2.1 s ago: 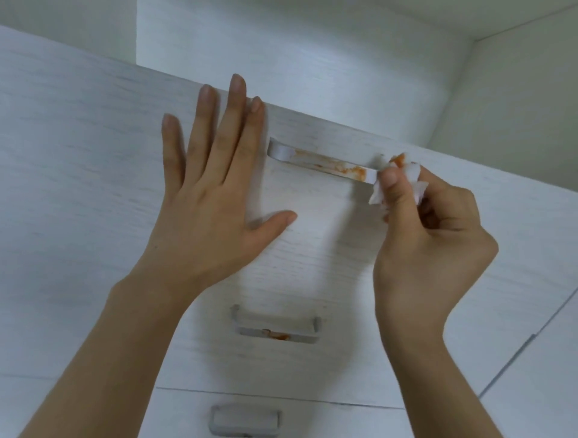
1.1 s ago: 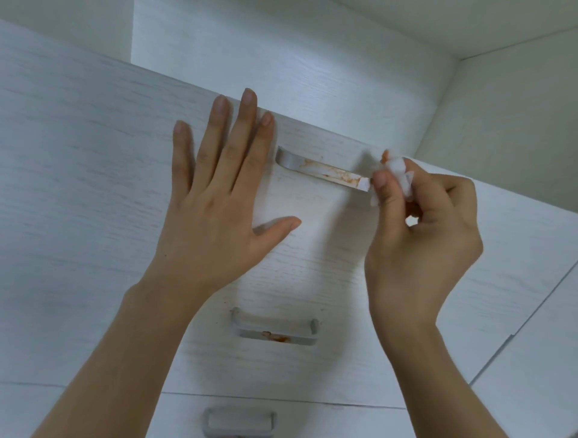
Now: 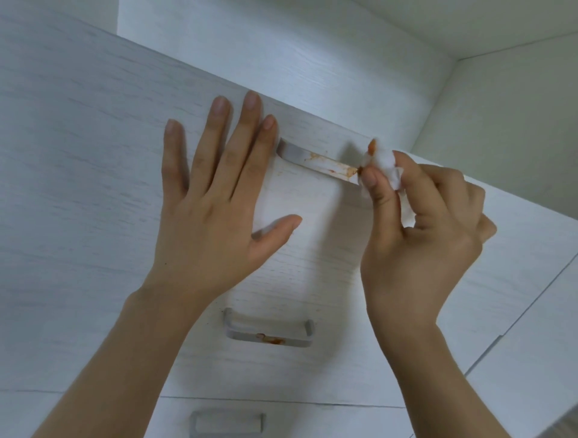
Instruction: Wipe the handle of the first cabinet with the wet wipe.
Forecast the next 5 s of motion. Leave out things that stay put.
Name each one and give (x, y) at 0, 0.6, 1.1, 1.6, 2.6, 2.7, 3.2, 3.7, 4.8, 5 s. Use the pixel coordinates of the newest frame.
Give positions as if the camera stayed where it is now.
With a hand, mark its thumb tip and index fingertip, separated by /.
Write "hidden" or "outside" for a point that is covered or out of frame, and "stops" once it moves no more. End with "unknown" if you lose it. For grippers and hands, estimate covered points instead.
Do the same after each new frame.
crumpled white wet wipe: (382, 168) (374, 177) (372, 174) (368, 172) (363, 165) (360, 166) (368, 170) (350, 164) (315, 152) (342, 157)
left hand: (294, 200)/(257, 109) (294, 200)/(255, 110) (293, 199)/(254, 108) (292, 200)/(256, 110) (292, 200)/(256, 110) (293, 200)/(259, 112) (292, 199)/(256, 112) (292, 200)/(257, 114) (274, 186)/(227, 98) (275, 186)/(227, 98)
right hand: (373, 163)/(373, 151) (368, 170)/(381, 151) (374, 172)/(377, 153) (364, 161)/(368, 148) (352, 166)/(358, 143) (348, 168)/(363, 140) (358, 176)/(372, 150) (336, 165)/(342, 141) (300, 147)/(301, 133) (325, 150)/(325, 137)

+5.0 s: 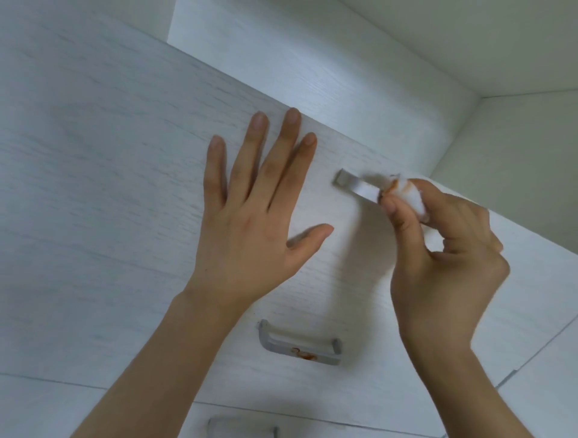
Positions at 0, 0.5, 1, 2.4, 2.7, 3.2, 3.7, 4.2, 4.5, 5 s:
crumpled white wet wipe: (405, 195) (370, 178) (416, 211) (395, 313) (375, 377) (351, 354) (346, 387) (343, 372) (343, 373) (321, 369)
left hand: (325, 209)/(297, 129) (326, 204)/(297, 130) (326, 209)/(297, 130) (267, 333)/(262, 262) (277, 341)/(262, 270) (278, 334)/(259, 271) (277, 333)/(255, 268) stops
right hand: (390, 187)/(389, 174) (351, 170)/(346, 165) (405, 203)/(405, 197) (393, 307)/(391, 295) (371, 372)/(372, 366) (349, 348)/(348, 336) (337, 380)/(349, 371) (339, 363)/(347, 356) (337, 364)/(348, 369) (314, 361)/(325, 361)

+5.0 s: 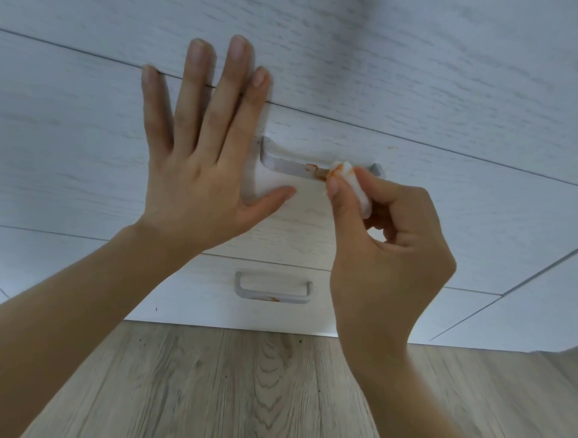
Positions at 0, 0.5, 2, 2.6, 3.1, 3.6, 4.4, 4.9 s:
crumpled white wet wipe: (350, 185) (378, 187) (347, 187) (323, 176) (349, 177) (334, 178) (293, 171) (295, 172)
right hand: (340, 176)/(355, 172) (372, 179)/(390, 170) (342, 172)/(354, 160) (320, 172)/(337, 153) (348, 168)/(357, 159) (342, 167)/(354, 151) (298, 169)/(309, 145) (298, 165)/(309, 139)

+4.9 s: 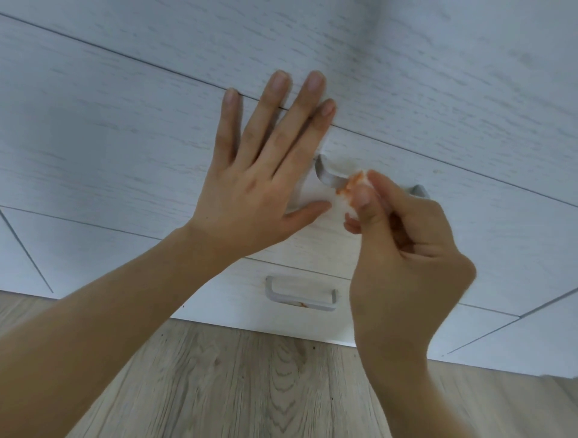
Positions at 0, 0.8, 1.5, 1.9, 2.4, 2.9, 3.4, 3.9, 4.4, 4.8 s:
crumpled white wet wipe: (356, 191) (370, 195) (331, 210) (313, 180) (401, 202) (450, 215) (384, 241) (350, 317) (339, 311) (338, 312)
left hand: (336, 182)/(313, 90) (327, 185)/(307, 97) (312, 182)/(298, 94) (310, 165)/(300, 93) (311, 179)/(295, 96) (309, 180)/(297, 95) (304, 177)/(292, 101) (235, 296)/(236, 249) (258, 299)/(245, 259) (267, 299)/(245, 260)
right hand: (359, 184)/(373, 163) (365, 188)/(381, 171) (326, 200)/(335, 180) (295, 167)/(314, 162) (394, 184)/(418, 183) (456, 197)/(463, 199) (401, 228)/(399, 224) (363, 304)/(364, 299) (342, 306)/(345, 297) (341, 302)/(341, 298)

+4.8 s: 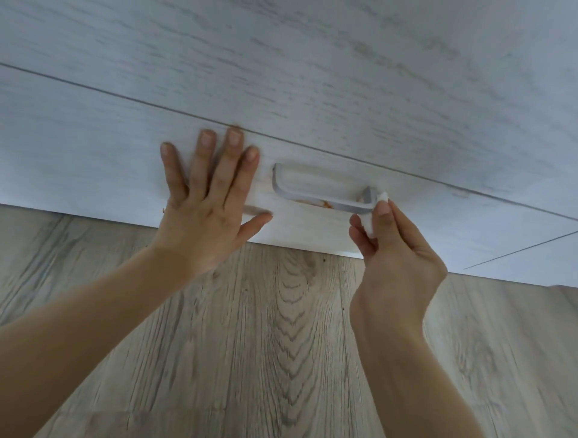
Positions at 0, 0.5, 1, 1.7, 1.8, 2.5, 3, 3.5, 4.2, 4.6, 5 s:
crumpled white wet wipe: (373, 215) (372, 215) (367, 227) (329, 207) (338, 212) (326, 207) (327, 204) (320, 204) (302, 197) (305, 193) (275, 182)
left hand: (273, 203)/(240, 137) (274, 201)/(241, 142) (269, 202)/(240, 143) (264, 200)/(243, 143) (264, 199)/(243, 142) (257, 198)/(242, 144) (254, 197)/(243, 141) (255, 197)/(244, 141) (246, 197)/(244, 146) stops
right hand: (378, 202)/(377, 197) (375, 205)/(374, 200) (371, 214)/(373, 214) (322, 205)/(330, 209) (337, 205)/(350, 203) (324, 206)/(341, 193) (320, 203)/(337, 192) (312, 201)/(321, 197) (302, 199)/(307, 198) (302, 201)/(308, 198) (272, 187)/(269, 194)

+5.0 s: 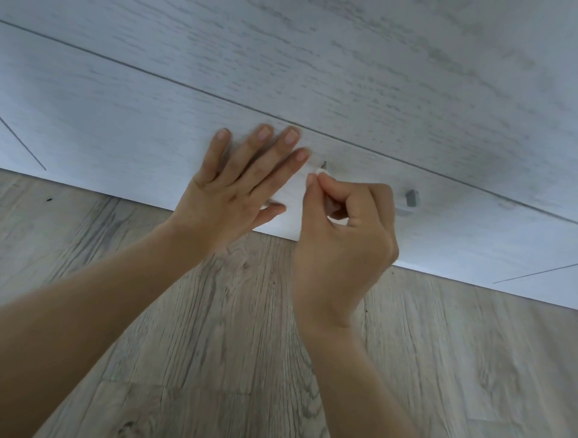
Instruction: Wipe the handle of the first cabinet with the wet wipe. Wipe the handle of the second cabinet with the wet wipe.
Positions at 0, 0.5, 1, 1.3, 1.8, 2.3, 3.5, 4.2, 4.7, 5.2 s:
crumpled white wet wipe: (324, 179) (351, 197) (428, 215) (419, 210) (381, 197) hidden hidden hidden hidden hidden
left hand: (287, 192)/(297, 141) (285, 192)/(297, 140) (282, 191)/(294, 140) (278, 190)/(293, 139) (239, 204)/(266, 139) unknown
right hand: (321, 184)/(318, 190) (354, 201)/(357, 206) (435, 202)/(436, 204) (425, 204)/(432, 201) (354, 184)/(343, 179) unknown

